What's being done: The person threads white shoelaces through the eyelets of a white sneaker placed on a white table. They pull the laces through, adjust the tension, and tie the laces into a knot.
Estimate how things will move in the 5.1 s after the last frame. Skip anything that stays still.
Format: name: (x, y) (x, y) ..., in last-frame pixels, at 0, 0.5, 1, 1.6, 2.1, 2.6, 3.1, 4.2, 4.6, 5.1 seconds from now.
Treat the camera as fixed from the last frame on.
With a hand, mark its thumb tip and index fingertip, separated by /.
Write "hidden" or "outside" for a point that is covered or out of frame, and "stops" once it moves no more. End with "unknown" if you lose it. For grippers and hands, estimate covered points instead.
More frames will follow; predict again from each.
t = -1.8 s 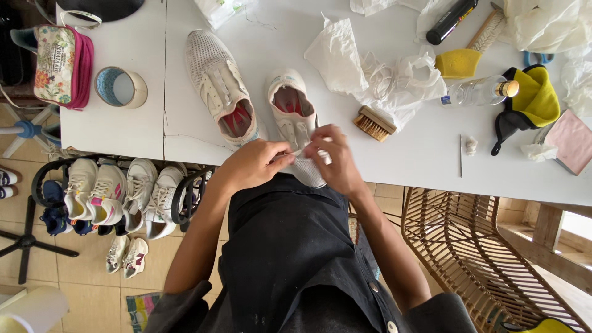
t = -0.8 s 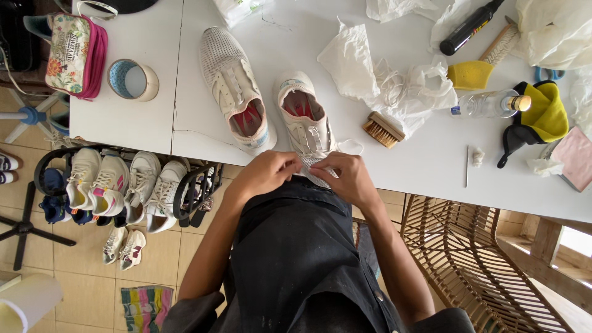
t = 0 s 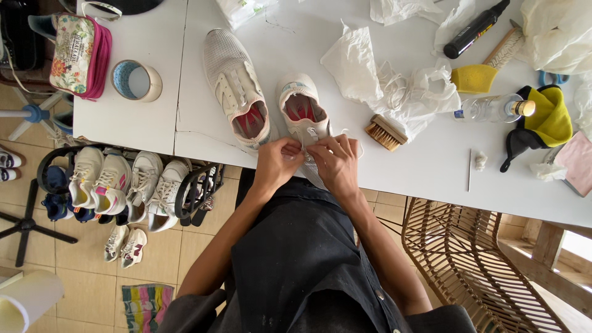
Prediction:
white sneaker: (307, 130) (306, 128) (306, 129) (307, 129) (306, 131) (306, 130) (308, 130) (316, 130) stops
white shoelace: (308, 153) (303, 147) (307, 149) (307, 152) (292, 194) (318, 156) (307, 155) (316, 155) (316, 157) (320, 179)
left hand: (307, 154)/(301, 148) (303, 151)/(303, 146) (302, 149)/(301, 149) (298, 146)/(298, 146) (257, 252)/(258, 249) (313, 175)/(307, 176) (313, 154)/(304, 151) (303, 147)/(305, 143) (303, 147)/(303, 143) (318, 194)/(331, 172)
right hand: (309, 148)/(308, 150) (305, 150)/(306, 146) (306, 156)/(307, 143) (309, 159)/(313, 146) (305, 160)/(311, 149) (307, 154)/(315, 150) (317, 149)/(315, 147) (309, 162)/(316, 146) (324, 161)/(330, 160) (312, 187)/(311, 193)

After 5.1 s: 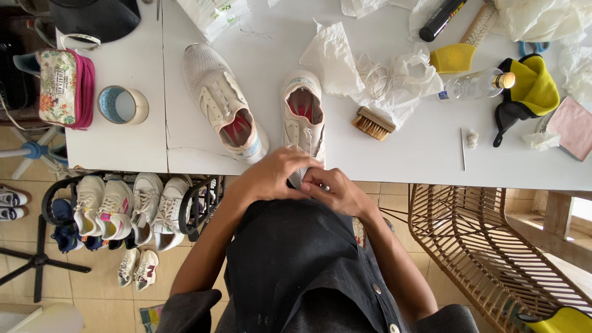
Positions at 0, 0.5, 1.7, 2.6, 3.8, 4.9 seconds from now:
white shoelace: (310, 178) (296, 159) (289, 147) (293, 145) (304, 131) (311, 159)
left hand: (309, 192)/(320, 169) (266, 155)/(271, 139) (291, 152)/(284, 156) (297, 146)/(298, 147) (318, 151)/(305, 136) (298, 173)/(288, 146)
right hand: (303, 186)/(303, 192) (336, 178)/(332, 192) (298, 130)/(304, 121) (308, 124)/(312, 121) (306, 127)/(308, 124) (315, 159)/(319, 154)

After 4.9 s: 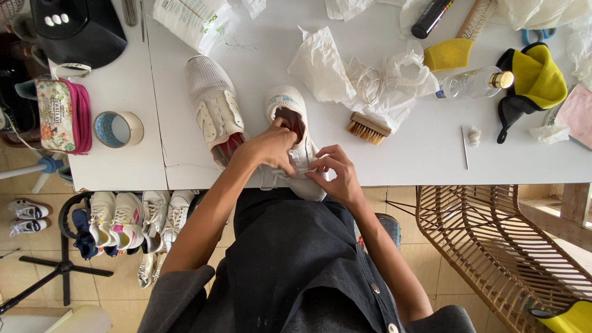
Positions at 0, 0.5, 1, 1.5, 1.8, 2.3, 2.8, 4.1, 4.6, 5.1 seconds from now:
white shoelace: (302, 172) (331, 158) (321, 160) (339, 159) (350, 158) (330, 175) (303, 185) (300, 173) (312, 157) (316, 149)
left hand: (294, 183)/(282, 156) (304, 177)/(284, 153) (319, 161)/(285, 156) (318, 158)/(285, 156) (318, 160)/(286, 155) (319, 161)/(289, 155) (319, 196)/(318, 190) (303, 189)/(309, 170) (301, 156)/(299, 156) (308, 152)/(302, 151)
right hand: (307, 172)/(311, 167) (387, 143)/(386, 139) (347, 149)/(354, 151) (376, 148)/(375, 151) (305, 174)/(316, 167) (338, 165)/(341, 164) (313, 203)/(311, 208) (310, 180)/(305, 180) (316, 155)/(316, 150) (316, 149)/(319, 143)

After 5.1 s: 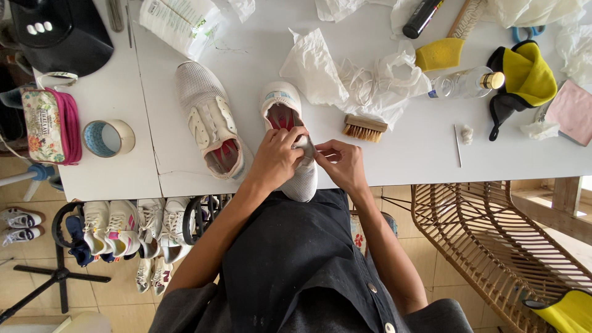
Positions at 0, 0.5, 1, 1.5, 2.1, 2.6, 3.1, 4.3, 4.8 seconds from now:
white sneaker: (291, 142) (292, 141) (293, 142) (296, 142) (293, 142) (292, 142) (282, 149) (281, 150) (275, 152)
white shoelace: (312, 154) (311, 157) (312, 158) (323, 156) (358, 149) (345, 151) (345, 154) (340, 159) (340, 160)
left hand: (304, 157)/(298, 156) (307, 156)/(303, 155) (308, 160)/(303, 158) (301, 174)/(296, 166) (296, 161)/(306, 141) (303, 140)/(292, 138) (295, 167)/(298, 143) (274, 172)/(267, 167) (259, 165)/(257, 166)
right hand: (312, 154)/(315, 148) (314, 160)/(317, 153) (312, 162)/(315, 155) (324, 154)/(330, 143) (310, 163)/(318, 155) (332, 157)/(338, 155) (299, 167)/(304, 168) (300, 167)/(302, 168) (294, 162)/(295, 164)

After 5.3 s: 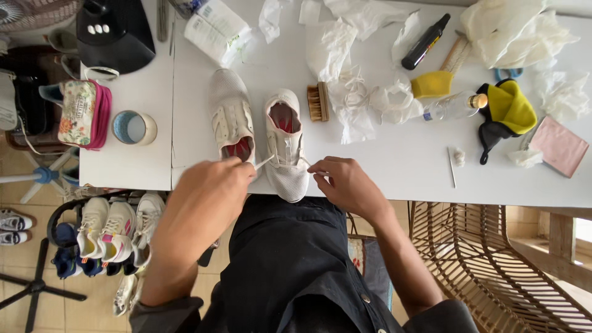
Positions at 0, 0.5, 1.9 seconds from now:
white shoelace: (282, 164) (294, 171) (300, 159)
left hand: (238, 185)/(244, 189) (244, 105)/(238, 127) (287, 68)/(257, 49)
right hand: (317, 175)/(311, 174) (323, 142)/(320, 139) (344, 53)/(362, 39)

